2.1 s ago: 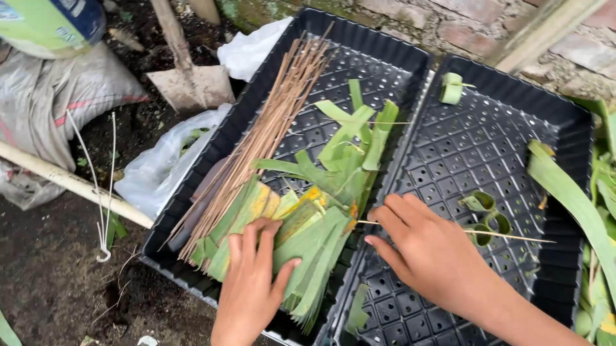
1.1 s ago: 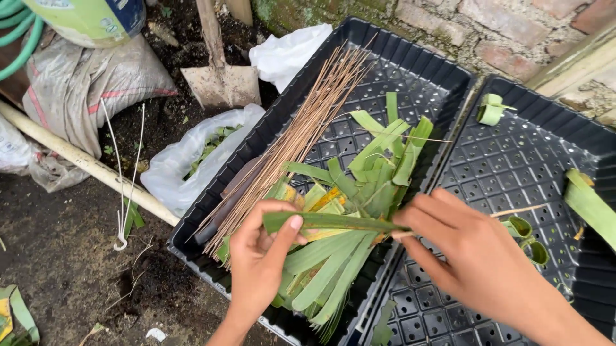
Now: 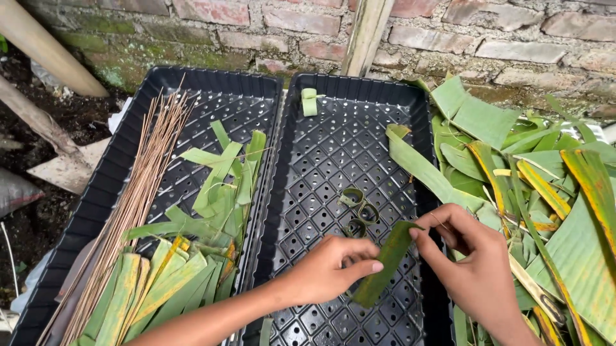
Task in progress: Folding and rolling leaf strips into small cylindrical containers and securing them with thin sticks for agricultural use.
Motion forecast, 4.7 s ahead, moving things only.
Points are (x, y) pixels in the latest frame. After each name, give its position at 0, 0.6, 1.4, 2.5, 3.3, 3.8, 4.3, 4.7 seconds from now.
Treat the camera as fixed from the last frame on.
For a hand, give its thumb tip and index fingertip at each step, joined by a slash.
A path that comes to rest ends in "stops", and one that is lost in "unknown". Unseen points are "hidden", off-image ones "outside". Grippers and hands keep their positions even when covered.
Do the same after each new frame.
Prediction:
green leaf strip: (384, 263) (373, 260) (372, 256) (389, 252) (358, 220) (364, 233) (365, 231) (371, 236)
thin wooden stick: hidden (460, 258) (449, 271) (440, 248) (431, 260) (412, 249) (411, 253) (419, 266)
left hand: (381, 266)/(387, 269) (375, 253)/(367, 267) (370, 244)/(383, 233) (377, 276)/(378, 255) (355, 228)/(353, 224) (358, 233)/(366, 235) (365, 243)/(367, 234) (368, 249)/(375, 237)
right hand: (415, 233)/(415, 236) (384, 254)/(383, 251) (363, 294)/(373, 252) (386, 271)/(400, 275) (382, 243)/(382, 231) (371, 245)/(375, 247) (374, 243)/(378, 241) (379, 249)/(383, 254)

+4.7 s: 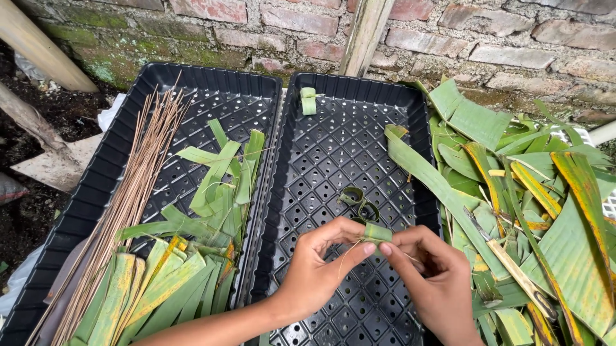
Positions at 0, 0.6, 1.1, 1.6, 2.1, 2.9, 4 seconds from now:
green leaf strip: (376, 235) (413, 289) outside outside (365, 306) (395, 188) (394, 203)
thin wooden stick: (424, 264) (463, 320) outside outside (420, 312) (421, 219) (420, 218)
left hand: (374, 247)/(380, 235) (406, 299)/(412, 289) outside outside (361, 313)/(363, 309) (393, 201)/(387, 205) (386, 201)/(396, 205)
right hand: (383, 248)/(387, 253) (414, 300)/(423, 313) outside outside (414, 300)/(395, 309) (417, 208)/(403, 212) (412, 213)/(405, 223)

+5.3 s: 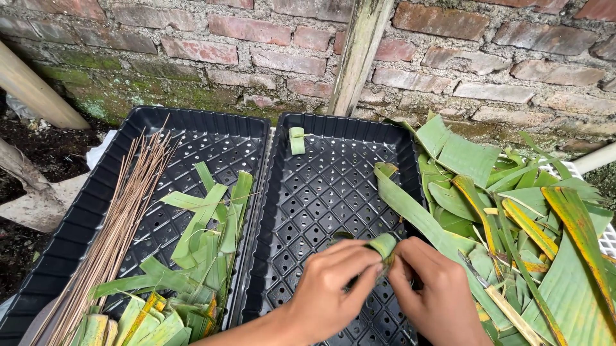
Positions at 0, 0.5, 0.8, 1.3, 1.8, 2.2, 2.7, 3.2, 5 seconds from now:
green leaf strip: (382, 247) (370, 274) (367, 285) (319, 292) (307, 276) (298, 269) stops
green leaf strip with yellow-brown speckles: hidden hidden hidden hidden hidden hidden hidden (138, 340) outside
thin wooden stick: hidden (420, 303) (450, 321) (452, 293) (442, 283) (431, 285) (421, 289) stops
left hand: (379, 264)/(387, 262) (359, 273)/(370, 284) (362, 294)/(370, 291) (311, 307)/(318, 284) (288, 297)/(309, 263) (216, 344)/(235, 313) outside outside outside
right hand: (396, 259)/(402, 275) (388, 307)/(387, 305) (411, 330)/(399, 321) (400, 313)/(400, 310) (379, 311)/(379, 303) (337, 330)/(329, 309) outside/(143, 332) (176, 300)/(168, 303) (492, 316)/(475, 315)

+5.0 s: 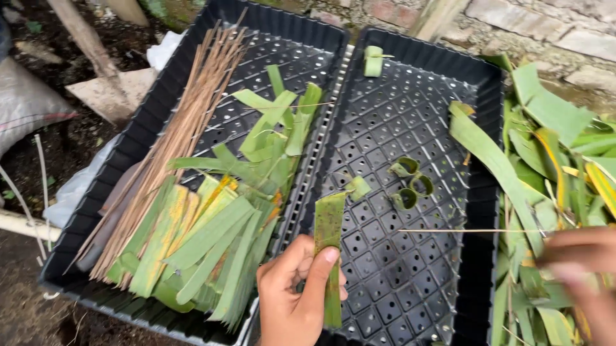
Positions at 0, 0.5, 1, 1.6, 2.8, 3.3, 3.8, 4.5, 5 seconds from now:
green leaf strip with yellow-brown speckles: (329, 252) (428, 281) (423, 262) (419, 282) (459, 269) (457, 281) (442, 254) (444, 254) (388, 283)
left hand: (332, 250)/(332, 272) (427, 296)/(431, 307) (431, 270)/(426, 284) (436, 293)/(425, 304) (465, 278)/(448, 285) (466, 291)/(449, 293) (449, 246)/(425, 267) (448, 258)/(444, 276) (452, 242)/(447, 273)
right hand: (564, 263)/(538, 262) (478, 291)/(467, 261) (467, 279)/(447, 268) (543, 238)/(530, 266) (491, 279)/(477, 282) (494, 275)/(495, 282) (539, 266)/(543, 296) (475, 256)/(473, 253) (460, 270)/(457, 255)

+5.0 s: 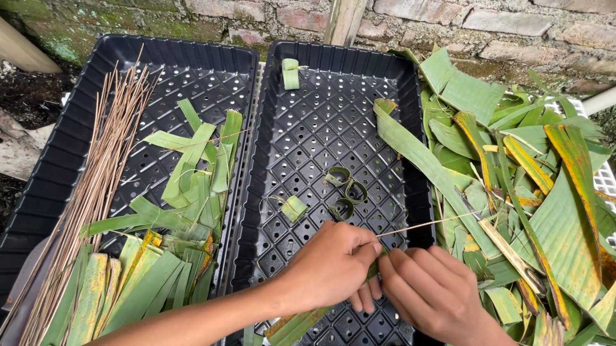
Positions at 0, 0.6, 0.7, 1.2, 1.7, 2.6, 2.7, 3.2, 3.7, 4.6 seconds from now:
green leaf strip with yellow-brown speckles: (322, 308) (308, 219) (315, 226) (374, 222) (401, 227) (368, 247) (361, 249) (360, 244) (369, 236) (361, 186)
thin wooden stick: (424, 224) (424, 224) (424, 224) (424, 224) (424, 224) (424, 224) (424, 224) (424, 224) (415, 227) (400, 233)
left hand: (380, 247)/(379, 281) (331, 174)/(341, 174) (336, 185)/(347, 179) (342, 182)/(330, 174) (363, 241)/(365, 239) (362, 245)/(352, 254) (358, 241)/(361, 246) (349, 233)/(371, 219) (359, 245)/(373, 227) (356, 201)/(358, 194)
right hand: (383, 279)/(383, 262) (512, 228)/(523, 228) (535, 244)/(503, 210) (384, 271)/(372, 253) (418, 227)/(409, 219) (387, 247)/(381, 221) (383, 250)/(379, 231) (361, 287)/(366, 250) (378, 245)/(378, 232) (372, 225)/(368, 223)

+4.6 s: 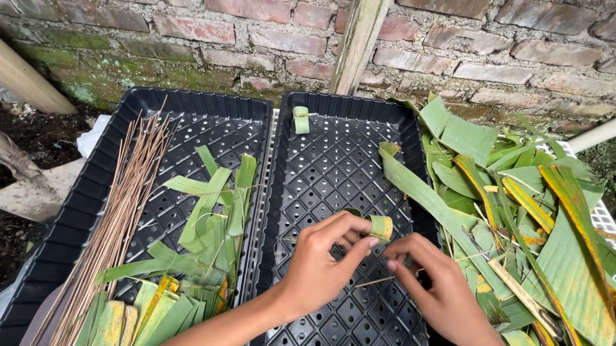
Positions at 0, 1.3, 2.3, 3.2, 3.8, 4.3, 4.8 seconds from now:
green leaf strip with yellow-brown speckles: (379, 228) (375, 220) (379, 235) (380, 235) (376, 247) (354, 261) (350, 296)
thin wooden stick: (416, 272) (422, 259) (426, 255) (426, 255) (430, 274) (445, 313) hidden
left hand: (375, 242)/(377, 235) (377, 232)/(376, 228) (373, 231)/(381, 236) (366, 237)/(381, 231) (369, 247)/(377, 251) (346, 265)/(354, 271) (346, 299)/(348, 288)
right hand: (389, 264)/(383, 262) (387, 243)/(384, 250) (394, 244)/(390, 253) (387, 243)/(393, 258) (393, 261)/(385, 276) (407, 305)/(423, 317) (362, 315)/(361, 278)

